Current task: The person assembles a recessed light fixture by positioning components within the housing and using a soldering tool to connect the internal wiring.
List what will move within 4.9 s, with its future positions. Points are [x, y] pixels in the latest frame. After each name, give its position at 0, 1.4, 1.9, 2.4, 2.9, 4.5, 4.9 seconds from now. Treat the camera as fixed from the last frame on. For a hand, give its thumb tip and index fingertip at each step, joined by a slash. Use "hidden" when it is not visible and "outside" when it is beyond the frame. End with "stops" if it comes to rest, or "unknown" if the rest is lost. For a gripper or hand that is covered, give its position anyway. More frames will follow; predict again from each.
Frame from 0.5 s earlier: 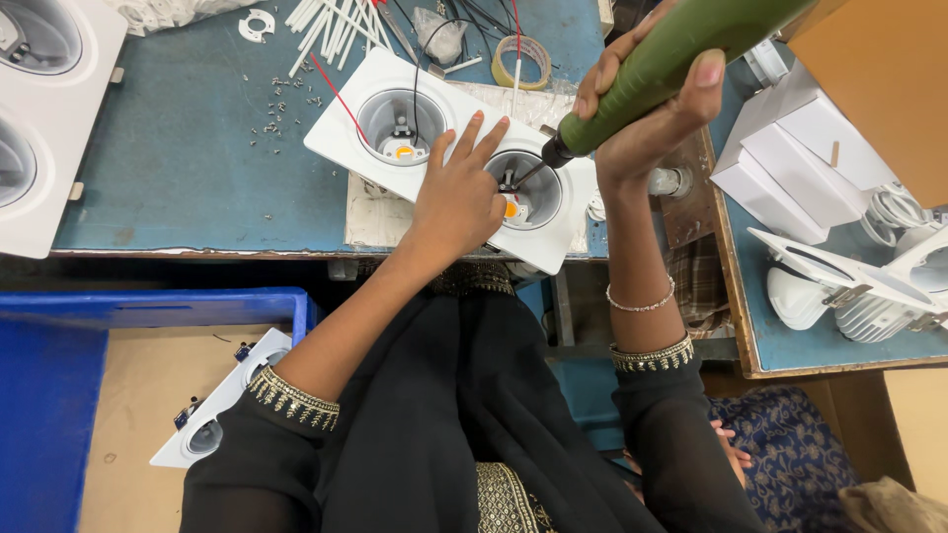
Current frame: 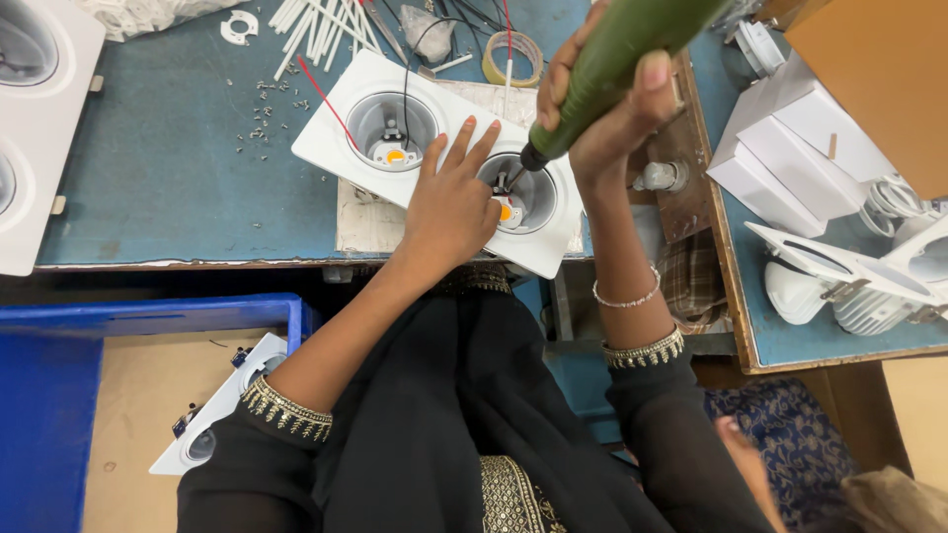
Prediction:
green electric screwdriver: [610, 62] [616, 65] [572, 51] [552, 47] [778, 136] hidden hidden
white twin light fixture with LEDs: [441, 163] [439, 164] [437, 164] [402, 166] [418, 151] [442, 142] [415, 154]
left hand: [488, 204]/[474, 212] [484, 204]/[469, 216] [488, 204]/[474, 213] [445, 194]/[443, 196] [458, 181]/[449, 183] [471, 169]/[479, 174] [311, 74]/[302, 68]
right hand: [664, 63]/[584, 44] [678, 52]/[590, 39] [577, 84]/[515, 83] outside/[550, 28] [898, 85]/[755, 68] [798, 269]/[789, 278] [693, 247]/[695, 253]

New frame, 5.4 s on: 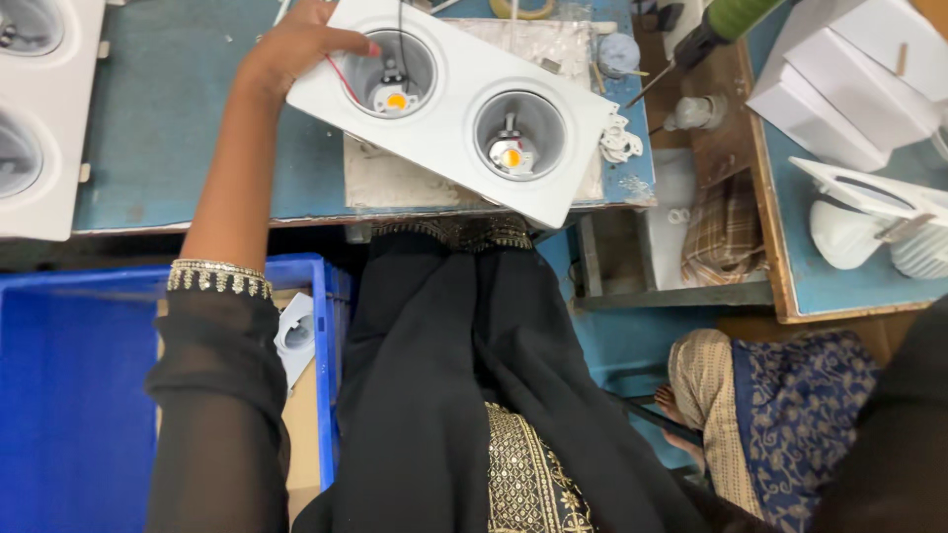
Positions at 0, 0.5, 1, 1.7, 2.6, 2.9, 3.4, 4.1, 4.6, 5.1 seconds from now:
white twin light fixture with LEDs: [452, 104] [457, 122] [579, 84] [498, 126] [491, 122] [492, 121] [490, 122] [481, 119] stops
black lead wire: [401, 33] [401, 33] [401, 33] [401, 33] [401, 33] [401, 33] [401, 33] [383, 47] [370, 57] [394, 108]
left hand: [366, 59]/[365, 27] [365, 83]/[365, 59] [453, 171]/[449, 125] [430, 192]/[412, 118] [379, 113]/[379, 88] [375, 112]/[368, 82] [374, 114]/[368, 87] [357, 110]/[362, 75] stops
right hand: [692, 187]/[705, 187] [578, 178]/[572, 182] [696, 153]/[676, 160] [598, 147]/[594, 159] [414, 119]/[403, 34] [409, 117]/[407, 31] [412, 118]/[410, 29] [400, 40]/[399, 25] [360, 26]/[357, 11] [431, 121]/[445, 124]

